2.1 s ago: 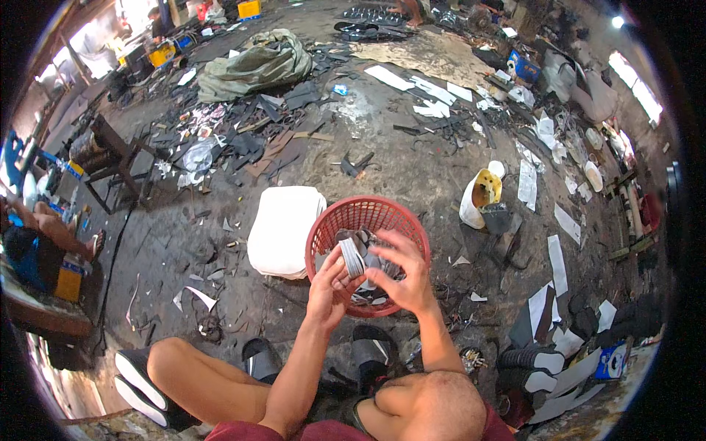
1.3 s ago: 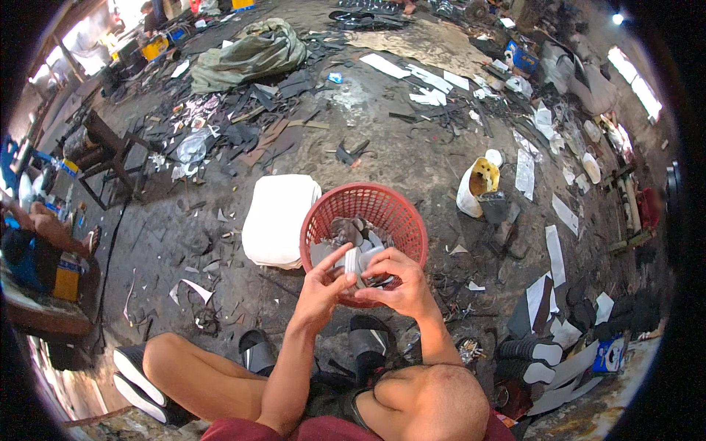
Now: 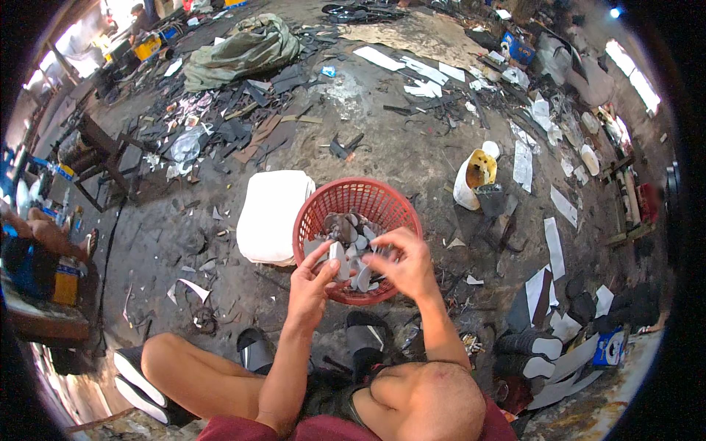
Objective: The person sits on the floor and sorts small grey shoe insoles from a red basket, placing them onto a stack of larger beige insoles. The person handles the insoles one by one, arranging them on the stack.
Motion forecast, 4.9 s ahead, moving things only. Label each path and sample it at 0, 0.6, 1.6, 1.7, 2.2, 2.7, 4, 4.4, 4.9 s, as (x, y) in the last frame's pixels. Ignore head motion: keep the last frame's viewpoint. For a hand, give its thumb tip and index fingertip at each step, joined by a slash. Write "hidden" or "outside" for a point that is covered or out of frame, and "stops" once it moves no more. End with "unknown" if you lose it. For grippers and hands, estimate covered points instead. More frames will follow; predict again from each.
red plastic basket: (357, 239) (357, 239) (357, 239) (357, 239) (357, 239) (353, 263) (371, 280) (365, 272) (348, 282)
stack of small grey insoles: (339, 260) (342, 258) (346, 259) (348, 262) (338, 227) hidden hidden hidden hidden
left hand: (335, 265)/(331, 247) (332, 253)/(336, 239) (343, 267)/(339, 247) (343, 272)/(342, 250) (336, 247)/(326, 239) (306, 246)/(284, 218) (316, 284)/(312, 258) (309, 278)/(306, 255) (288, 274)/(279, 254)
right hand: (367, 258)/(375, 245) (351, 277)/(355, 268) (351, 293)/(356, 278) (352, 288)/(356, 277) (405, 235)/(409, 211) (407, 260)/(407, 236) (341, 263)/(345, 249) (330, 274)/(329, 245) (353, 269)/(346, 254)

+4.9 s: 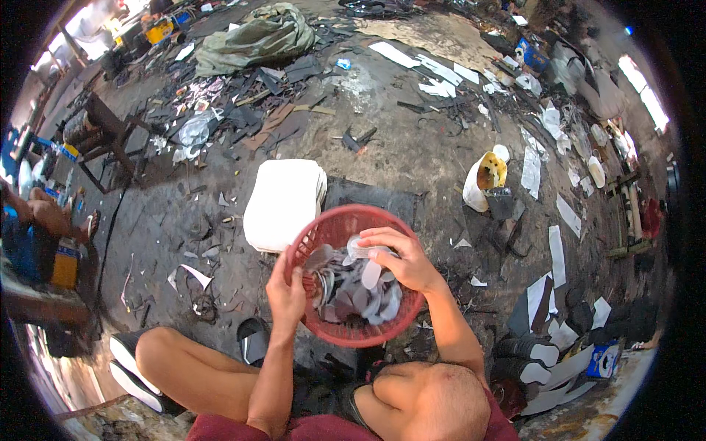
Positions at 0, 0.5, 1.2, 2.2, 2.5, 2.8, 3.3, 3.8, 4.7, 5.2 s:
red plastic basket: (356, 276) (340, 263) stops
stack of small grey insoles: (364, 248) (338, 253) (327, 277) (331, 275) (339, 274) (340, 272) (326, 275) (329, 277) (339, 270) (323, 277)
left hand: (295, 265)/(287, 244) (344, 277)/(325, 244) (340, 286)/(328, 260) (338, 283)/(323, 256) (343, 289)/(331, 267) (346, 285)/(333, 262) (332, 287)/(312, 264) (341, 289)/(325, 269) (344, 287)/(329, 262) (341, 289)/(319, 280)
right hand: (365, 262)/(358, 247) (354, 266)/(352, 255) (361, 255)/(368, 250) (349, 271)/(358, 263) (357, 260)/(359, 261) (344, 279)/(351, 275) (361, 260)/(374, 250) (377, 247)/(377, 247) (347, 270)/(355, 265) (376, 244)/(380, 239)

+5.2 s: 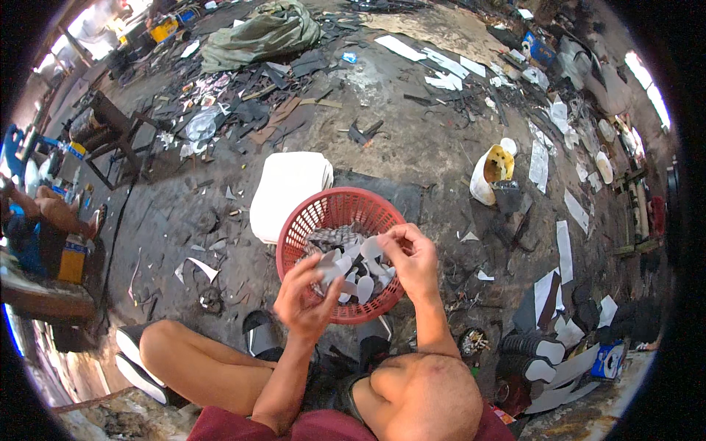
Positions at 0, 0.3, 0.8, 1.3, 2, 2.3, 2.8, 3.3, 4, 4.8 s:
red plastic basket: (344, 255) (344, 255) (346, 255) (371, 260) (375, 262) (379, 263) (380, 265) (371, 253) (361, 248) (366, 249)
left hand: (346, 280)/(323, 270) (357, 279)/(338, 263) (298, 266)/(268, 247) (321, 269)/(316, 240) (322, 263)/(321, 233) (324, 261)/(324, 232) (324, 262)/(327, 231) (316, 259)/(315, 229) (308, 251)/(295, 223) (306, 249)/(303, 226)
right hand: (381, 234)/(385, 230) (359, 254)/(363, 239) (393, 228)/(399, 198) (380, 242)/(380, 235) (348, 248)/(349, 230) (350, 261)/(353, 251) (361, 261)/(360, 257) (365, 239)/(352, 221) (378, 239)/(373, 230) (341, 276)/(347, 272)

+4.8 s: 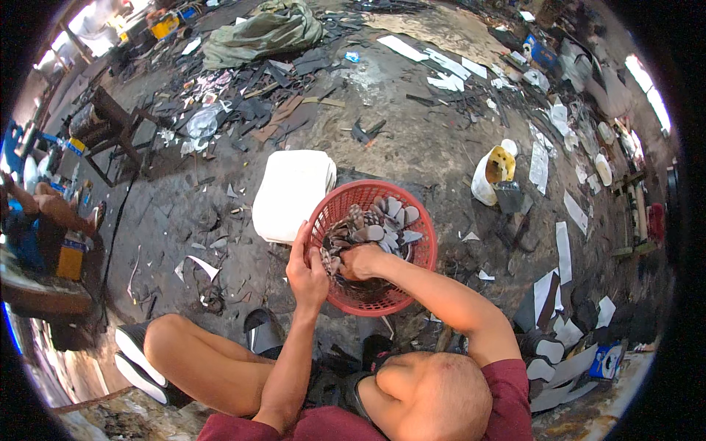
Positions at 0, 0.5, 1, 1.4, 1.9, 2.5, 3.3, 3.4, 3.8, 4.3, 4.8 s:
stack of small grey insoles: hidden hidden (356, 234) (335, 243) (353, 251) (351, 260) (358, 284) (352, 264) (343, 257) (346, 265) (338, 258)
left hand: (311, 247)/(307, 224) (315, 252)/(317, 231) (322, 244)/(307, 225) (341, 254)/(327, 229) (354, 273)/(355, 250) (352, 271)/(348, 249) (351, 274)/(349, 243) (347, 267)/(342, 239) (339, 267)/(341, 241) (337, 267)/(342, 242) (335, 260)/(332, 238)
right hand: (344, 275)/(350, 271) (366, 281)/(360, 274) (350, 253)/(344, 229) (363, 255)/(368, 234) (365, 242)/(367, 240) (358, 260)/(362, 254) (396, 223)/(399, 224) (392, 229)/(396, 226) (355, 257)/(360, 248) (348, 290)/(353, 272) (367, 260)/(376, 249)

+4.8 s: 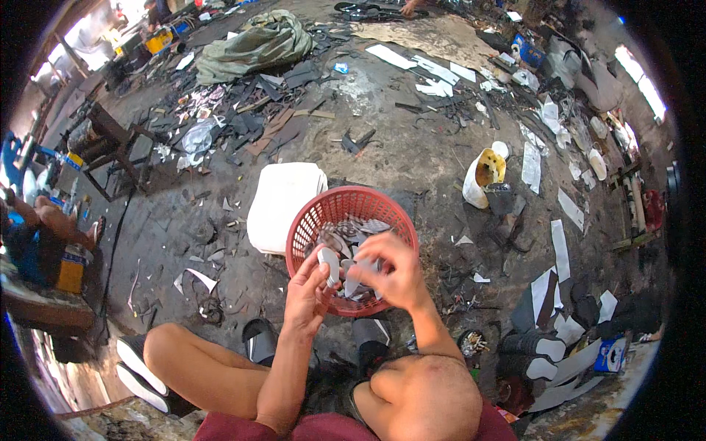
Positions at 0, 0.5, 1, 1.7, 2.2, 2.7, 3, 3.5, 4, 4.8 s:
red plastic basket: (353, 251) (353, 251) (353, 251) (353, 251) (353, 251) (365, 263) (373, 267) (376, 271) (382, 279) (376, 278)
stack of small grey insoles: (329, 266) (346, 289) (360, 302) (334, 271) (347, 268) hidden hidden hidden hidden hidden
left hand: (325, 268)/(322, 247) (340, 284)/(339, 255) (353, 301)/(356, 266) (330, 271)/(327, 252) (353, 278)/(350, 258) (314, 277)/(303, 253) (324, 285)/(315, 257) (326, 290)/(317, 262) stops
right hand: (356, 267)/(364, 256) (378, 244)/(382, 245) (382, 243)/(384, 241) (355, 274)/(361, 264) (379, 229)/(382, 223) (340, 253)/(343, 250) (346, 251)/(347, 237) (351, 258)/(347, 251) (350, 261)/(350, 257) (356, 260)/(348, 253)

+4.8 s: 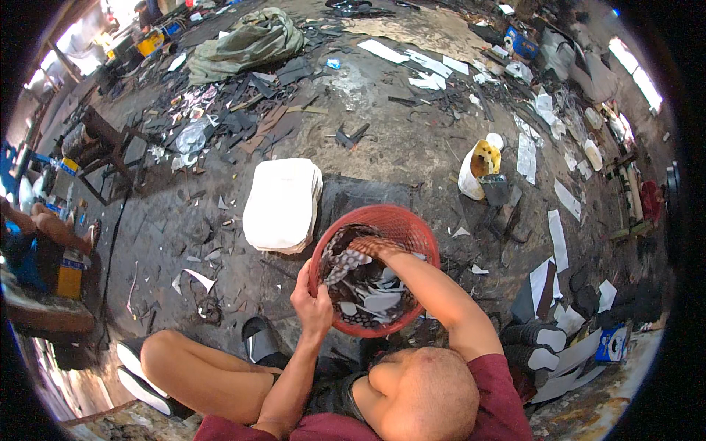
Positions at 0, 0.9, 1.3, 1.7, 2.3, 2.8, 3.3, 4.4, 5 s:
red plastic basket: (374, 271) (374, 269) (357, 251) (355, 250) (371, 257) (372, 260) (362, 251) (436, 235) (491, 257)
left hand: (321, 284)/(315, 258) (321, 281)/(315, 255) (305, 263)/(294, 240) (301, 264)/(287, 241) (317, 272)/(303, 246) (320, 274)/(305, 247) (311, 264)/(296, 238) (353, 277)/(347, 258) (296, 263)/(287, 260)
right hand: (353, 255)/(345, 248) (363, 258)/(344, 247) (360, 251)/(343, 234) (407, 262)/(395, 246) (374, 248)/(361, 239) (374, 251)/(361, 235) (362, 258)/(355, 241) (485, 274)/(497, 244) (516, 292)/(529, 276)

